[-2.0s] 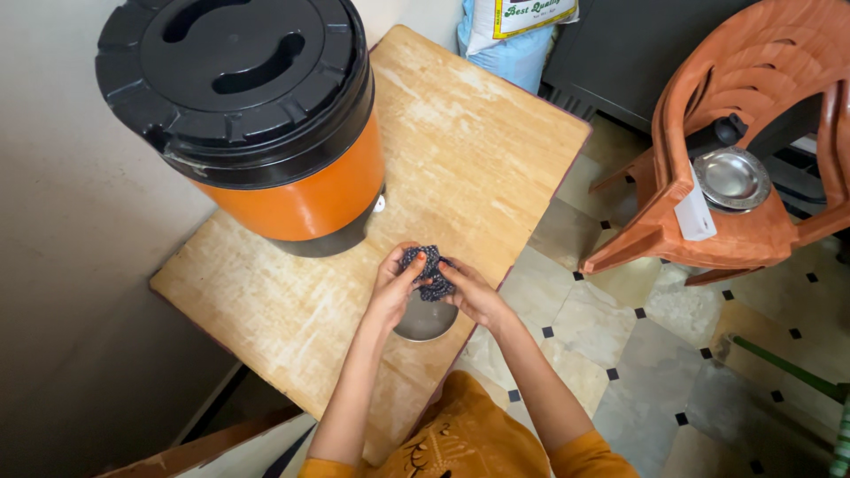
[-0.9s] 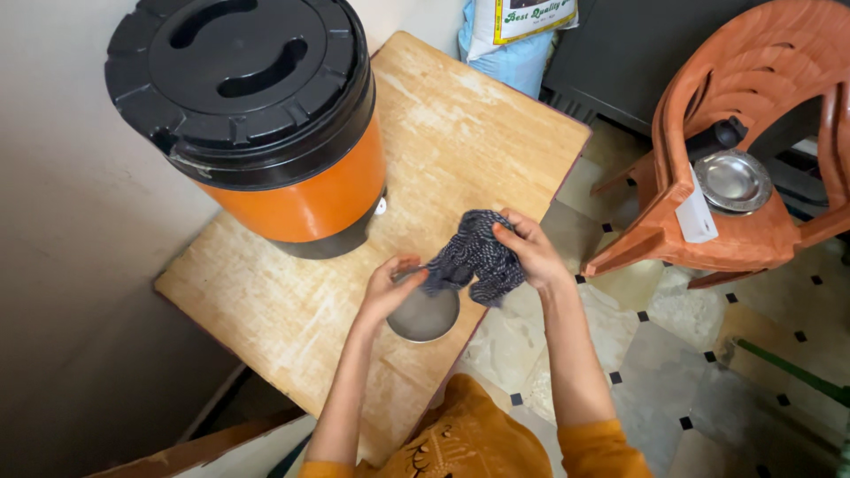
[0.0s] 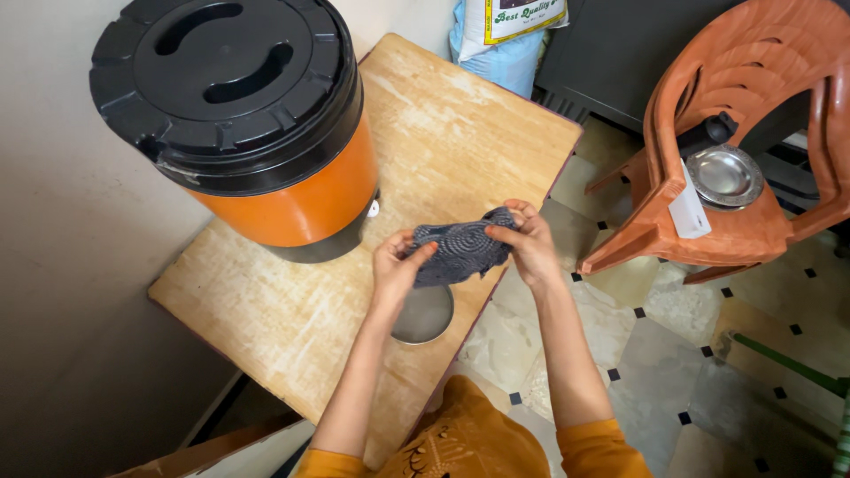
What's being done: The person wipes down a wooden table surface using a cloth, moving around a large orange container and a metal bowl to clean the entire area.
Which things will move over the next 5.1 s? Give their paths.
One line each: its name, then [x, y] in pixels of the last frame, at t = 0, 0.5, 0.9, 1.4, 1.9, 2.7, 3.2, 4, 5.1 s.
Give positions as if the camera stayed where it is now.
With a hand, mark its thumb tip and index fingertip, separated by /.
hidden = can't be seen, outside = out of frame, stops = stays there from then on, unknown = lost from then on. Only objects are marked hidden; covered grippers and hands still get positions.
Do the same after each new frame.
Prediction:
dark blue patterned cloth: [461, 248] [464, 236] [474, 236] [464, 226] [455, 234] [484, 245] [456, 266] [441, 260] [397, 299]
round steel bowl: [417, 308] [417, 308] [417, 308] [417, 308] [417, 308] [412, 299] [386, 311] [355, 299] [459, 227]
left hand: [433, 246]/[429, 235] [405, 230]/[396, 214] [405, 229]/[393, 217] [476, 249]/[466, 207] [378, 261]/[377, 250] [390, 326]/[393, 329] [368, 343]/[371, 348] [344, 343]/[347, 342] [442, 259]/[442, 255]
right hand: [493, 229]/[504, 204] [524, 230]/[530, 208] [542, 229]/[548, 225] [485, 214]/[486, 216] [474, 216]/[476, 206] [501, 232]/[504, 222] [485, 226]/[501, 213] [417, 256]/[448, 231] [377, 322]/[394, 285]

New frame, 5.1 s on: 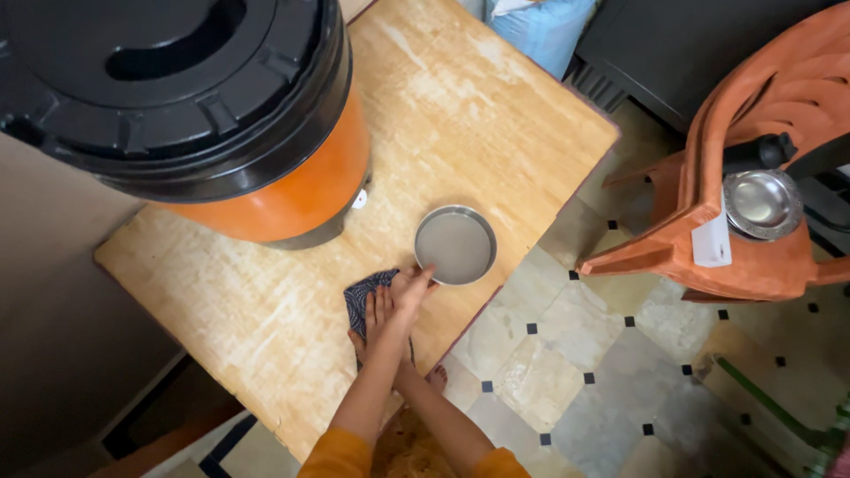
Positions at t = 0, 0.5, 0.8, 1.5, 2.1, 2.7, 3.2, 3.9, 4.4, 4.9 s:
dark blue patterned cloth: [375, 308] [382, 311] [388, 307] [379, 313] [364, 342] [270, 307] [202, 223] [267, 316] [301, 326] [264, 372]
left hand: [431, 269]/[432, 263] [286, 374]/[267, 361] [236, 430]/[203, 426] [201, 421]/[174, 402] [175, 412]/[145, 386] [208, 422]/[186, 385] [217, 408]/[184, 377] [212, 403]/[181, 379] [212, 403]/[182, 376] [224, 400]/[181, 375]
right hand: [349, 331]/[373, 293] [353, 316]/[373, 277] [358, 312]/[381, 271] [352, 305]/[383, 279] [337, 328]/[375, 310] [235, 299]/[275, 275] [159, 226]/[189, 192] [241, 334]/[239, 301] [267, 318]/[297, 292] [240, 400]/[234, 364]

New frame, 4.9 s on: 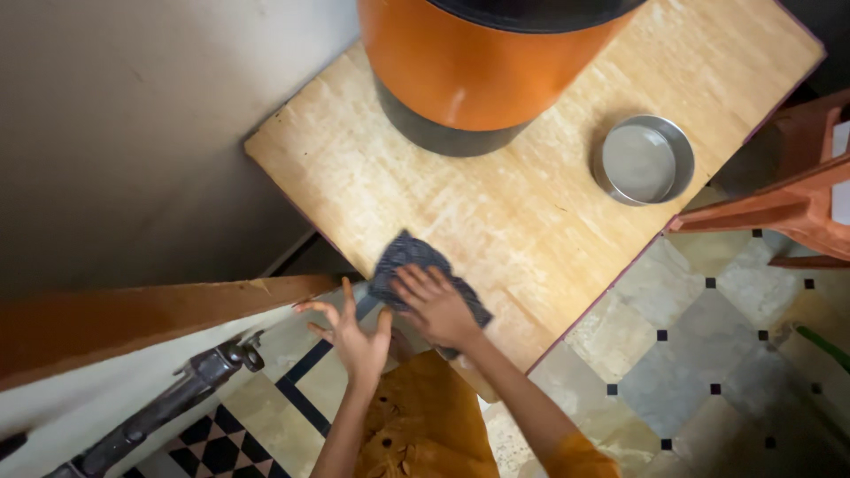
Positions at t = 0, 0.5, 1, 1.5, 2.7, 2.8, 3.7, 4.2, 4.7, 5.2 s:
dark blue patterned cloth: [425, 289] [527, 263] [418, 286] [551, 246] [374, 165] [351, 146] [402, 222] [384, 236] stops
brown wooden door with metal bolt: [133, 372] [133, 372] [133, 372] [133, 372] [133, 372] [133, 372] [133, 372] [156, 454] outside outside
left hand: [391, 312]/[347, 282] [388, 305]/[353, 274] [392, 308]/[350, 274] [401, 313]/[386, 292] [376, 230]/[352, 214] [373, 227]/[343, 212] [374, 272]/[352, 260] [349, 255]/[309, 261] [350, 331]/[313, 335] [372, 427]/[332, 447]
right hand: [400, 315]/[395, 279] [497, 250]/[522, 226] [392, 307]/[392, 271] [526, 239]/[544, 214] [328, 176]/[349, 144] [310, 161]/[330, 128] [383, 255]/[373, 229] [365, 342]/[355, 264] [375, 406]/[356, 345] outside/[363, 437]

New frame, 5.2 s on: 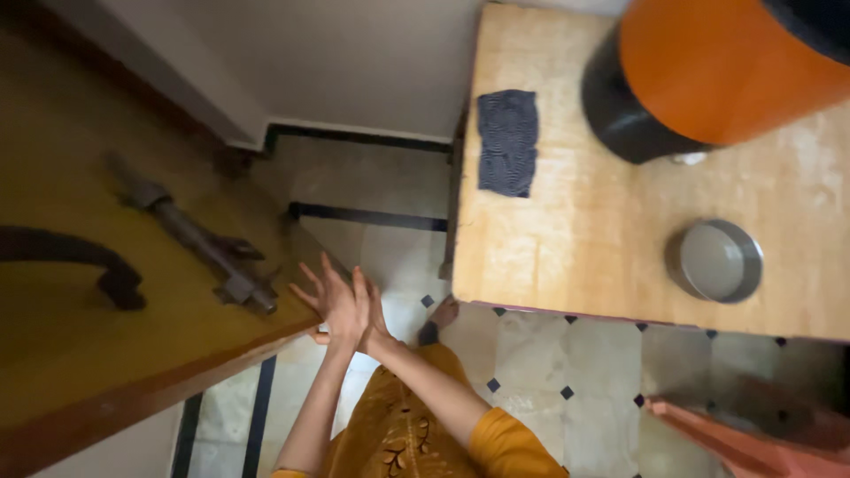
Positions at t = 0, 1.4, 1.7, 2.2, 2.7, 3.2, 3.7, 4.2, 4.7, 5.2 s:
dark blue patterned cloth: [507, 142] [507, 118] [538, 82] [501, 51] [527, 164] [518, 190] [482, 268] [516, 249] [577, 212] [582, 249]
brown wooden door with metal bolt: [133, 252] [241, 148] [241, 148] [241, 148] [241, 148] [241, 148] [241, 148] [241, 148] [241, 148] [174, 217]
left hand: [356, 270]/[318, 257] [504, 181]/[493, 156] [491, 175]/[486, 153] [482, 172]/[458, 148] [467, 181]/[457, 171] [449, 211]/[445, 201] [435, 228]/[443, 223] [457, 230]/[458, 223] [361, 217]/[350, 210] [356, 239]/[327, 233]
right hand: [318, 342]/[336, 279] [485, 154]/[493, 121] [510, 94]/[543, 73] [470, 76]/[481, 45] [507, 199]/[508, 168] [488, 213]/[500, 184] [489, 273]/[487, 277] [480, 284]/[482, 255] [534, 223]/[548, 200] [366, 296]/[360, 282]

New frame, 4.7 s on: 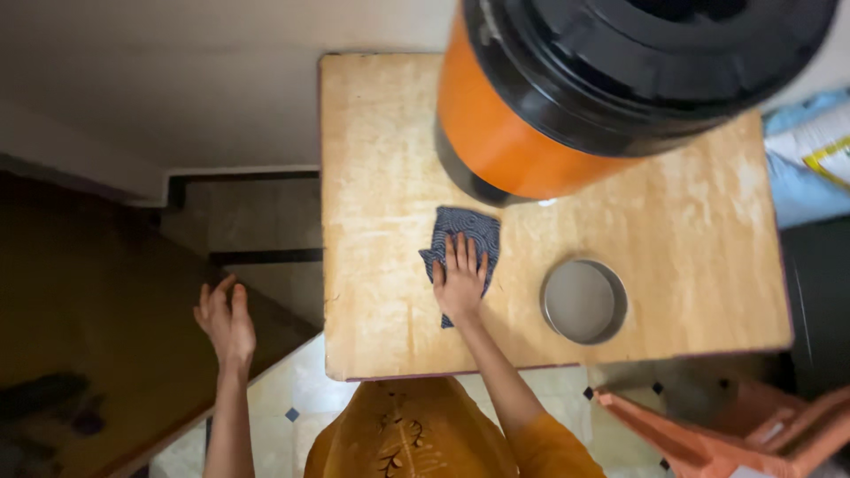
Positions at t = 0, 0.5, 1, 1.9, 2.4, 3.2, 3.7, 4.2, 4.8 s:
dark blue patterned cloth: [462, 256] [469, 296] [469, 296] [469, 296] [469, 296] [477, 271] [407, 228] [390, 312] [486, 297]
brown wooden door with metal bolt: [120, 325] [4, 332] outside outside outside [94, 336] stops
left hand: [237, 289]/[231, 279] [244, 306]/[213, 304] [206, 372]/[176, 372] outside outside [384, 318]/[366, 282] [339, 317]/[325, 300] [338, 313]/[335, 306] [418, 316]/[415, 298]
right hand: [434, 263]/[446, 237] [262, 366]/[256, 350] [226, 448]/[222, 426] outside [174, 461]/[130, 443] [457, 283]/[481, 255] [383, 255]/[392, 223] [392, 348]/[379, 326] [547, 327]/[573, 308]

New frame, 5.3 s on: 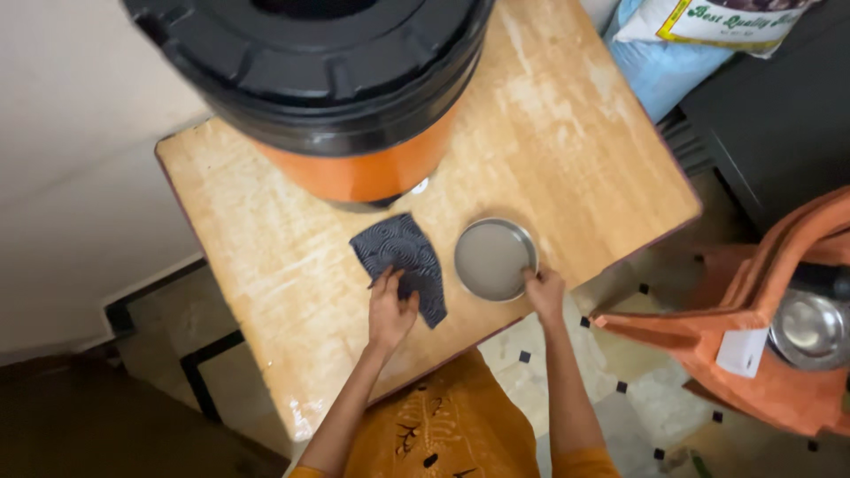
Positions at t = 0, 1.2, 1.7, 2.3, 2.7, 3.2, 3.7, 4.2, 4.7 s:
dark blue patterned cloth: [401, 263] [401, 263] [392, 265] [454, 214] [531, 209] [400, 270] [343, 362] [484, 250] [485, 208]
round steel bowl: [495, 259] [626, 179] [632, 166] stops
left hand: [414, 294]/[400, 274] [427, 270]/[408, 259] [372, 289]/[361, 280] [380, 291]/[371, 278] [355, 324]/[355, 301] [283, 318]/[283, 310] [316, 353]/[318, 344] [425, 301]/[425, 292] [439, 278]/[437, 263]
right hand: [525, 271]/[527, 272] [643, 197]/[643, 203] [390, 279]/[387, 244] [435, 220]/[431, 195] [511, 207]/[523, 185] [373, 274]/[381, 245] [342, 399]/[328, 382] [480, 272]/[467, 253] [467, 219]/[465, 194]

